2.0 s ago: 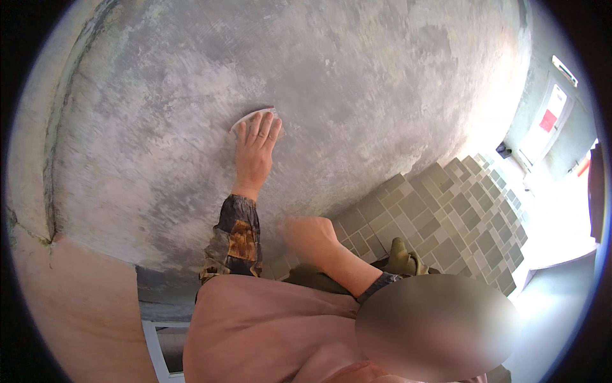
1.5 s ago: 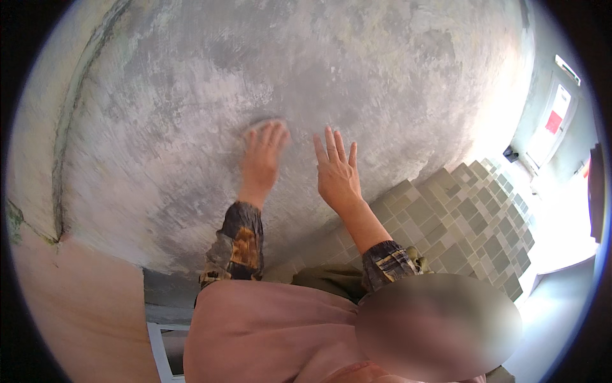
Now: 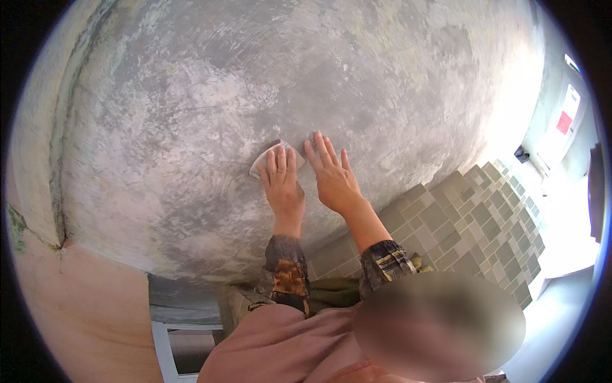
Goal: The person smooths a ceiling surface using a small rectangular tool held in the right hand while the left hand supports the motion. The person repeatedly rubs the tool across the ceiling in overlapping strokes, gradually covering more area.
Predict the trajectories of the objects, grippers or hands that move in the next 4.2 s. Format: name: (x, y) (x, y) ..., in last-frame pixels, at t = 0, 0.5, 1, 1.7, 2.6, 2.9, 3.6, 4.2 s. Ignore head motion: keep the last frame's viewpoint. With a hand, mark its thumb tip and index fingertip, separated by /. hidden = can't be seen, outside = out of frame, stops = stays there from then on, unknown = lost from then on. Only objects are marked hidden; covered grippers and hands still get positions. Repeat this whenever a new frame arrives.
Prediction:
beige sandpaper sheet: (276, 161) (257, 162) (289, 177) (294, 177) (275, 176) (283, 178) (282, 172) (307, 179)
left hand: (286, 172)/(289, 146) (276, 175)/(273, 149) (301, 189)/(304, 166) (303, 189)/(308, 166) (289, 189)/(289, 165) (299, 192)/(301, 167) (300, 187)/(299, 165) (317, 190)/(320, 170)
right hand: (325, 175)/(309, 143) (328, 176)/(310, 144) (332, 170)/(311, 143) (329, 170)/(311, 143) (329, 169)/(315, 142) (338, 168)/(315, 140) stops

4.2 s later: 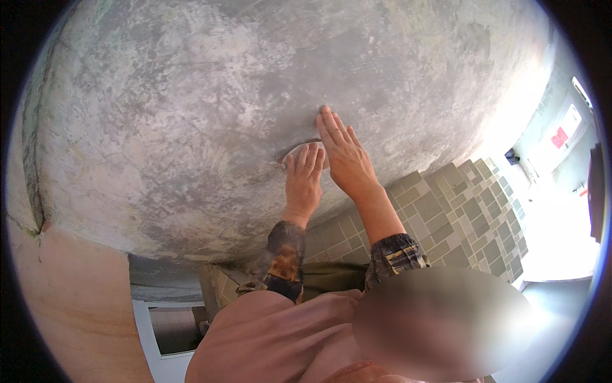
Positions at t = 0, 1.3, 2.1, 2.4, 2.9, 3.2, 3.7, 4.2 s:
beige sandpaper sheet: (305, 156) (300, 163) (305, 171) (308, 173) (312, 182) (313, 180) (311, 176) (316, 175)
left hand: (315, 169)/(321, 148) (308, 177)/(316, 156) (312, 186)/(321, 168) (312, 189)/(322, 171) (316, 196)/(326, 179) (318, 193)/(327, 176) (316, 187)/(324, 170) (321, 189)/(326, 171)
right hand: (337, 149)/(320, 116) (334, 150)/(322, 115) (337, 151)/(322, 115) (344, 151)/(320, 114) (347, 149)/(321, 113) (348, 150)/(321, 113) (357, 161)/(325, 136) (356, 162)/(324, 136)

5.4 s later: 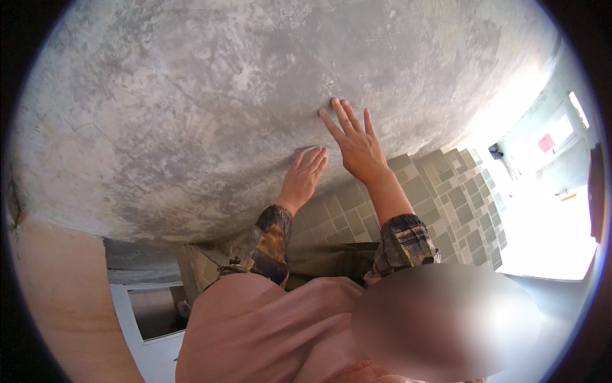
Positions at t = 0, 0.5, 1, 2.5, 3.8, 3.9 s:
beige sandpaper sheet: (310, 158) (315, 168) (323, 161) (333, 157) (307, 187) (309, 184)
left hand: (316, 172)/(325, 158) (319, 178)/(329, 166) (329, 174)/(337, 160) (339, 173)/(343, 158) (310, 195)/(316, 183) (310, 194)/(317, 182)
right hand: (349, 140)/(322, 111) (361, 137)/(324, 110) (365, 134)/(325, 108) (372, 145)/(347, 115) (363, 164)/(346, 134) (364, 164)/(346, 133)

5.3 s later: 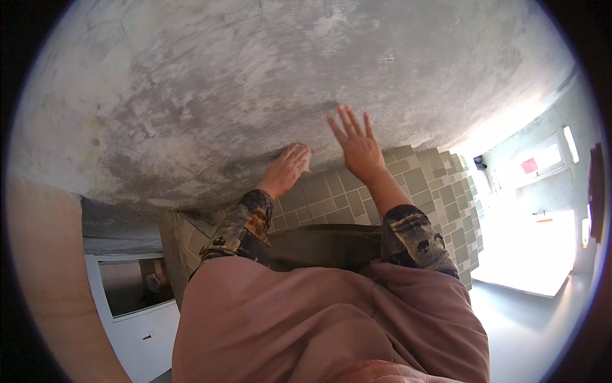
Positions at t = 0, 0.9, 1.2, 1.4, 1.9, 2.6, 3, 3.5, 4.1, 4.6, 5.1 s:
beige sandpaper sheet: (297, 158) (288, 166) (291, 159) (285, 164) (283, 163) (286, 165) (290, 156) (289, 137) (291, 137) (302, 120) (278, 97)
left hand: (299, 167)/(307, 154) (289, 174)/(295, 163) (289, 172)/(298, 158) (284, 174)/(294, 160) (282, 174)/(290, 160) (288, 173)/(294, 160) (292, 168)/(298, 153) (292, 153)/(302, 140) (296, 152)/(305, 137) (303, 143)/(312, 125) (282, 113)/(296, 91)

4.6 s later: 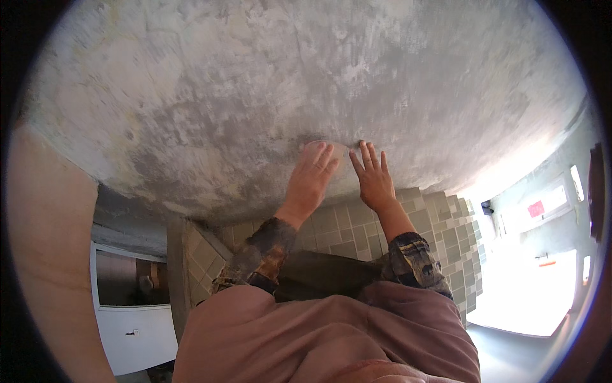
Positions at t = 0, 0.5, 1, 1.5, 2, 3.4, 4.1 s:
beige sandpaper sheet: (321, 154) (304, 131) (309, 6) outside outside outside hidden
left hand: (320, 176)/(330, 160) (305, 146)/(321, 128) (316, 33)/(334, 4) outside outside unknown
right hand: (367, 175)/(351, 148) (367, 178)/(353, 148) (359, 14)/outside (350, 16)/outside outside unknown

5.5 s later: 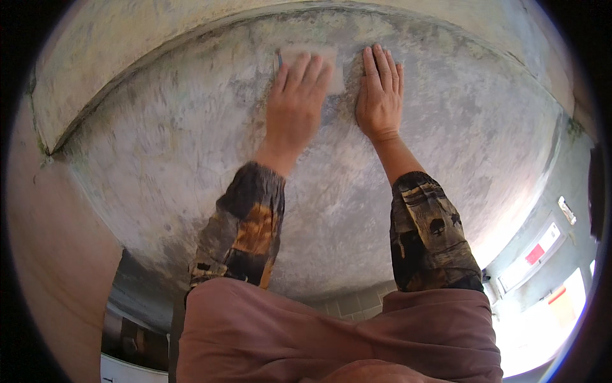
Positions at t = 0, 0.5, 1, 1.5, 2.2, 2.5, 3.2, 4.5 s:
beige sandpaper sheet: (310, 70) (308, 85) (301, 84) (301, 96) (283, 69) (277, 86) (270, 106) (234, 59)
left hand: (315, 90)/(327, 67) (313, 101)/(327, 79) (307, 100)/(321, 78) (304, 109)/(319, 88) (283, 87)/(299, 65) (281, 107)/(295, 83) (270, 119)/(285, 98) (244, 83)/(255, 57)
right hand: (364, 76)/(366, 49) (365, 77)/(366, 49) (364, 78)/(365, 49) (363, 75)/(365, 49) (370, 77)/(367, 48) (369, 78)/(366, 49) (368, 76)/(366, 49) (304, 70)/(293, 39)

